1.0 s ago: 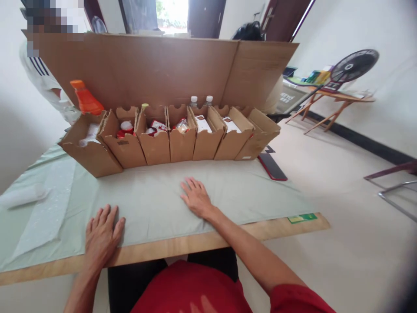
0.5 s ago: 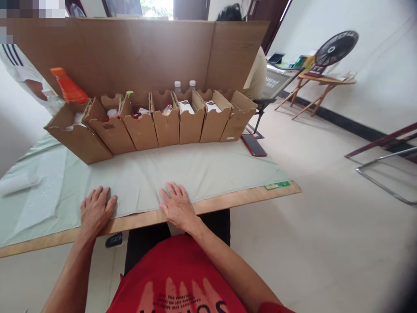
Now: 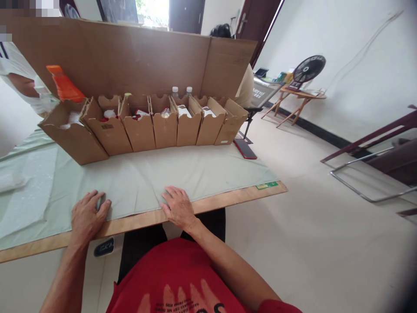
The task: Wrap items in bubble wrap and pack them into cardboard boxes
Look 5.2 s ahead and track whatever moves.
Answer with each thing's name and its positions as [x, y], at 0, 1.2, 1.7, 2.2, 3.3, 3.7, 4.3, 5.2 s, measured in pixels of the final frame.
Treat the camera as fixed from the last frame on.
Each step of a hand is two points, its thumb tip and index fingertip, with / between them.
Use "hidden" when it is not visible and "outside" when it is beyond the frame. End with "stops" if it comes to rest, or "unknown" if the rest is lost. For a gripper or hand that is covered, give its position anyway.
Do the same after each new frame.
cardboard box with red snack packets: [232, 123] [232, 123] [235, 130] [213, 139] [223, 140] stops
bubble wrap piece: hidden hidden hidden hidden [208, 148] [207, 146] [205, 141] [197, 162]
right hand: [161, 205]/[160, 197] [238, 124]/[237, 112] [242, 131]/[241, 136] [203, 126]/[201, 131] [235, 111]/[236, 113] unknown

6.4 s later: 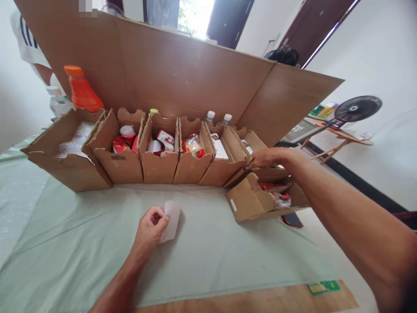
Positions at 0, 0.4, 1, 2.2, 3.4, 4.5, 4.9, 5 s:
bubble wrap piece: [171, 220] [175, 231] [188, 225] [198, 227] stops
bubble wrap piece: hidden hidden [260, 160] [181, 215] [180, 213] [180, 213] hidden hidden
bubble wrap piece: [154, 146] [154, 146] [154, 146] [154, 146] [154, 146] [154, 125] [173, 203] [170, 216]
left hand: [171, 215]/[161, 215] [167, 210]/[161, 201] [179, 223]/[176, 212] [178, 225]/[180, 213] [177, 224]/[178, 208] [165, 214]/[159, 197] [161, 217]/[164, 201] [164, 225]/[170, 213]

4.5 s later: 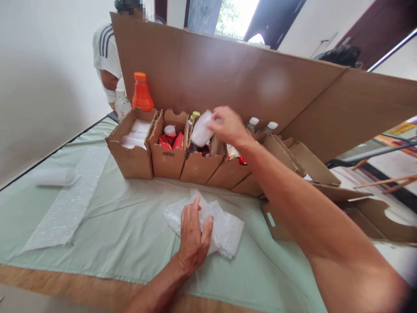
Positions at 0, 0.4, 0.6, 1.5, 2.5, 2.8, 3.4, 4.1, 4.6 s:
bubble wrap piece: [202, 129] [209, 206] [203, 218] [171, 252] [171, 252] [171, 252] hidden hidden hidden
bubble wrap piece: [170, 130] [170, 130] [170, 130] [178, 116] [194, 227] [194, 230] [209, 215] hidden hidden
bubble wrap sheet: [137, 134] [137, 134] [137, 134] hidden hidden [136, 86] [107, 132] [69, 191] [85, 171]
left hand: [206, 215]/[199, 197] [200, 217]/[203, 202] [200, 225]/[206, 215] [182, 107]/[177, 106] unknown
right hand: [211, 127]/[209, 126] [218, 219]/[213, 200] [216, 219]/[207, 201] [205, 223]/[199, 210] [209, 231]/[196, 215] [207, 231]/[196, 214] [232, 238]/[234, 216] [86, 208]/[105, 166] [123, 201]/[122, 183]

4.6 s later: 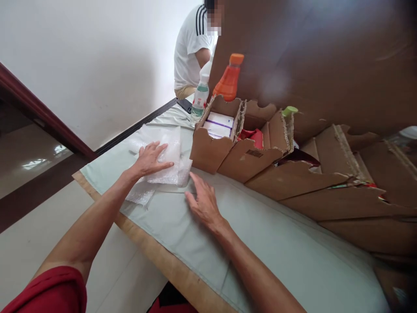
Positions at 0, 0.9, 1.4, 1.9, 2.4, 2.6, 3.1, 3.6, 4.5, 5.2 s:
cardboard box with red snack packets: [397, 287] [397, 287] [397, 287] outside outside outside outside outside outside [408, 287]
left hand: [172, 163]/[165, 145] [218, 243]/[234, 215] [253, 296]/[287, 290] unknown
right hand: [188, 193]/[188, 174] [209, 298]/[202, 276] outside unknown

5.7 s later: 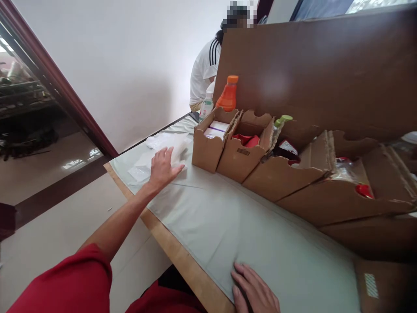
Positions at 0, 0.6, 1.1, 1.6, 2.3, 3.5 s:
bubble wrap sheet: [171, 148] [169, 147] outside outside outside [289, 297]
left hand: [180, 165]/[174, 150] [166, 166]/[170, 169] outside outside [235, 296]/[242, 300] outside/[269, 295]

